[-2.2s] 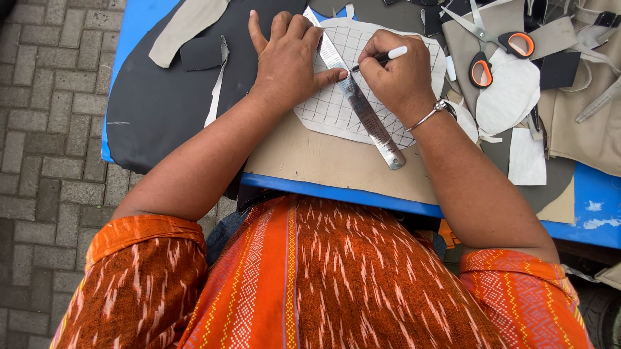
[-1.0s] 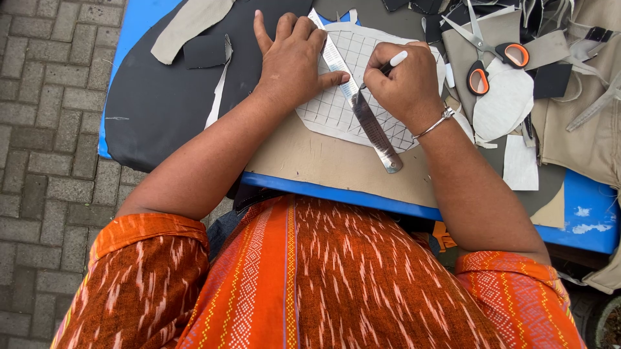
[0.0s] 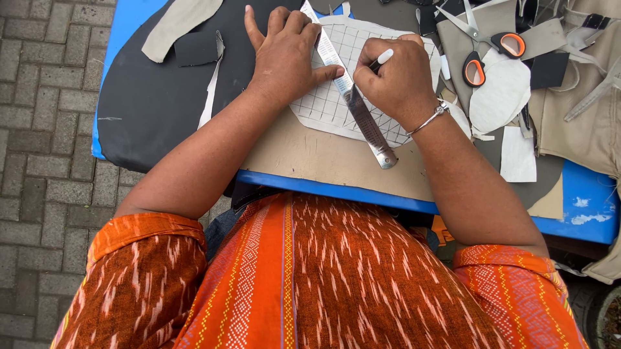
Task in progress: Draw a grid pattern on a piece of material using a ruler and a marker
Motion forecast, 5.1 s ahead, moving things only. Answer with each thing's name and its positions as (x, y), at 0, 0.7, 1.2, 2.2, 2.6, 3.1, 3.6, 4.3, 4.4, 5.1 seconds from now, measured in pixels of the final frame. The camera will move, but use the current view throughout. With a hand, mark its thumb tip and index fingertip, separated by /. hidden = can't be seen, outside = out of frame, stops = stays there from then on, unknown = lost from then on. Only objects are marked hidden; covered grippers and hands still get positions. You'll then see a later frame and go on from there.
steel ruler: (346, 85) (346, 86) (336, 99) (333, 108) (332, 108) (330, 107) (329, 106) (333, 106) stops
black marker with white end: (375, 66) (386, 62) (400, 36) (344, 43) (340, 45) (337, 49) (342, 54) (343, 57) stops
left hand: (345, 74)/(315, 32) (344, 74)/(316, 33) (333, 87)/(311, 41) (329, 94)/(306, 50) (327, 96)/(306, 48) (325, 96)/(308, 47) (325, 97)/(307, 50) (328, 96)/(303, 53) stops
right hand: (366, 66)/(364, 70) (378, 67)/(374, 71) (384, 36)/(386, 29) (341, 46)/(332, 33) (337, 48)/(328, 35) (332, 54)/(324, 41) (336, 58)/(329, 49) (337, 60)/(331, 53) stops

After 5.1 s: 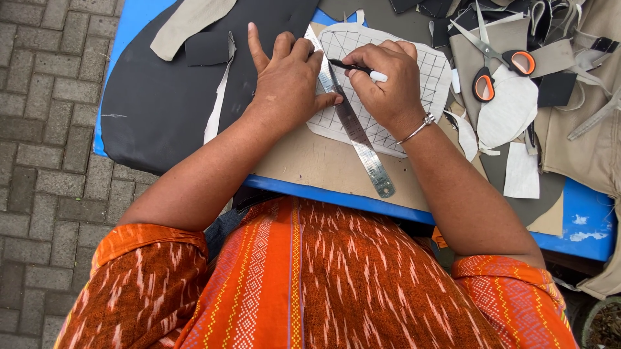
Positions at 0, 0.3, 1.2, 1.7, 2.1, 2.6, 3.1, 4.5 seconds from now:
black marker with white end: (357, 69) (364, 76) (365, 77) (368, 83) (371, 88) (393, 77) (401, 96) (430, 74)
left hand: (341, 100)/(315, 58) (341, 100)/(315, 56) (342, 100)/(315, 53) (341, 100)/(315, 55) (341, 99)/(315, 54) (340, 100)/(313, 57) (344, 129)/(334, 93) (350, 132)/(345, 91)
right hand: (352, 71)/(346, 65) (359, 76)/(351, 73) (362, 79)/(352, 75) (368, 83)/(356, 82) (369, 86)/(360, 89) (389, 74)/(379, 79) (382, 93)/(383, 87) (416, 60)/(406, 44)

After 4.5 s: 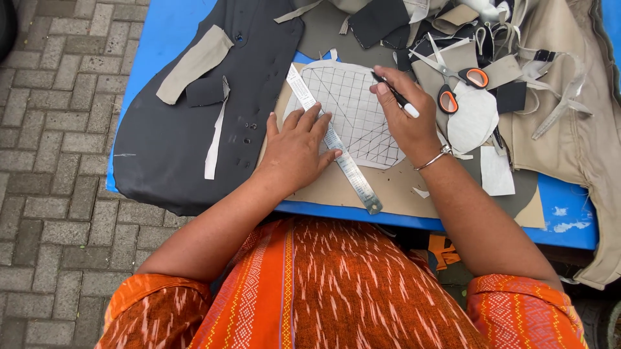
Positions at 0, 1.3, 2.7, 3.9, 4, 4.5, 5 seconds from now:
steel ruler: (332, 139) (376, 99) (338, 109) (333, 121) (337, 121) (348, 116) (365, 105)
black marker with white end: (395, 94) (386, 85) (367, 81) (389, 67) (389, 67) (387, 41) (383, 53)
white material with grid pattern: (354, 114) (343, 13) (348, 88) stops
left hand: (335, 150)/(328, 116) (282, 30)/(286, 26) (330, 93)/(333, 73) (336, 110)/(337, 79) (338, 109)/(337, 79) (347, 106)/(335, 74) (346, 108)/(337, 83)
right hand: (382, 84)/(372, 72) (388, 97)/(377, 73) (356, 82)/(350, 69) (376, 63)/(377, 58) (375, 63)/(375, 58) (372, 42)/(369, 34) (366, 53)/(365, 45)

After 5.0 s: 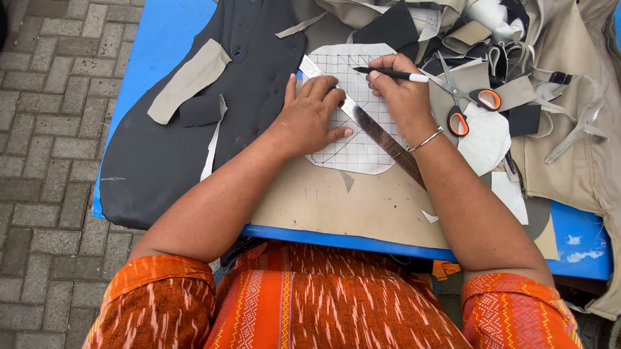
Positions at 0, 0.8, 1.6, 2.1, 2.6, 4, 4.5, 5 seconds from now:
steel ruler: (371, 127) (376, 118) (375, 104) (360, 113) (353, 126) (359, 148) stops
black marker with white end: (391, 74) (395, 84) (383, 103) (387, 100) (412, 106) (406, 114) (403, 117) (404, 122)
white material with grid pattern: (353, 109) (354, 109) (352, 107) (350, 125) stops
left hand: (351, 130)/(341, 103) (352, 139)/(345, 94) (348, 160)/(362, 154) (349, 128)/(345, 109) (359, 139)/(357, 125) (362, 160)/(363, 126) stops
right hand: (373, 73)/(372, 65) (380, 75)/(370, 63) (380, 118)/(378, 93) (376, 106)/(366, 88) (397, 96)/(390, 88) (381, 112)/(382, 110) (381, 113)/(381, 114) (384, 126)/(381, 125)

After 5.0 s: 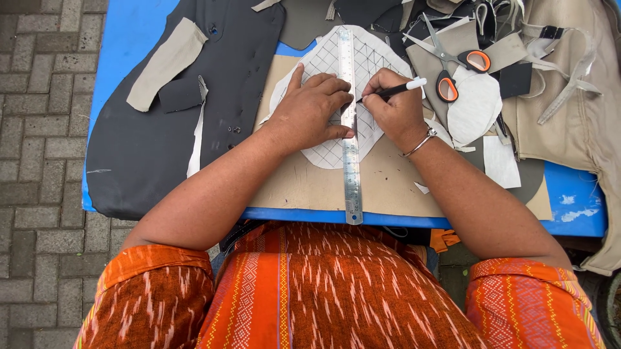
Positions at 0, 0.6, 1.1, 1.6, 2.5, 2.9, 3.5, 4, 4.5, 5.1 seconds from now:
black marker with white end: (391, 91) (391, 81) (388, 81) (387, 82) (386, 82) (394, 85) (386, 74) (381, 74) (386, 83) (386, 48)
left hand: (351, 137)/(350, 99) (349, 136)/(347, 90) (351, 135)/(350, 88) (351, 134)/(351, 87) (352, 135)/(350, 87) (351, 135)/(350, 87) (349, 131)/(349, 82) (350, 130)/(349, 83) (351, 130)/(350, 82) (349, 124)/(346, 76)
right hand: (370, 97)/(367, 96) (369, 80)/(368, 71) (367, 80)/(366, 73) (368, 79)/(365, 73) (368, 80)/(365, 74) (376, 88)/(369, 86) (369, 71)/(370, 62) (366, 72)/(366, 62) (372, 84)/(366, 78) (375, 47)/(370, 39)

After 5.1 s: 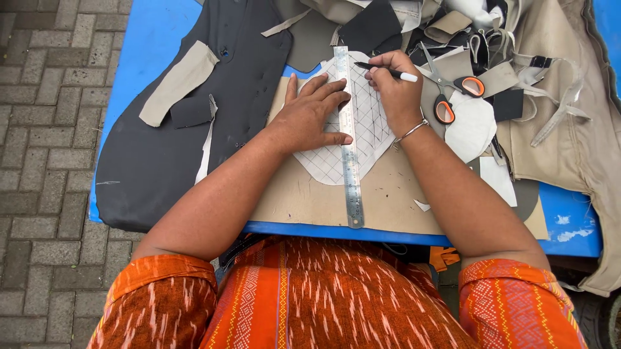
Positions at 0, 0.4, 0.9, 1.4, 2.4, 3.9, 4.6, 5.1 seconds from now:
black marker with white end: (386, 72) (383, 75) (378, 78) (384, 83) (374, 71) (378, 70) (373, 70) (394, 71)
right hand: (377, 71)/(372, 63) (372, 74)/(369, 69) (368, 76)/(365, 70) (376, 82)/(370, 80) (365, 71)/(367, 62) (373, 66)/(371, 63) (365, 67)/(367, 62) (385, 68)/(385, 64)

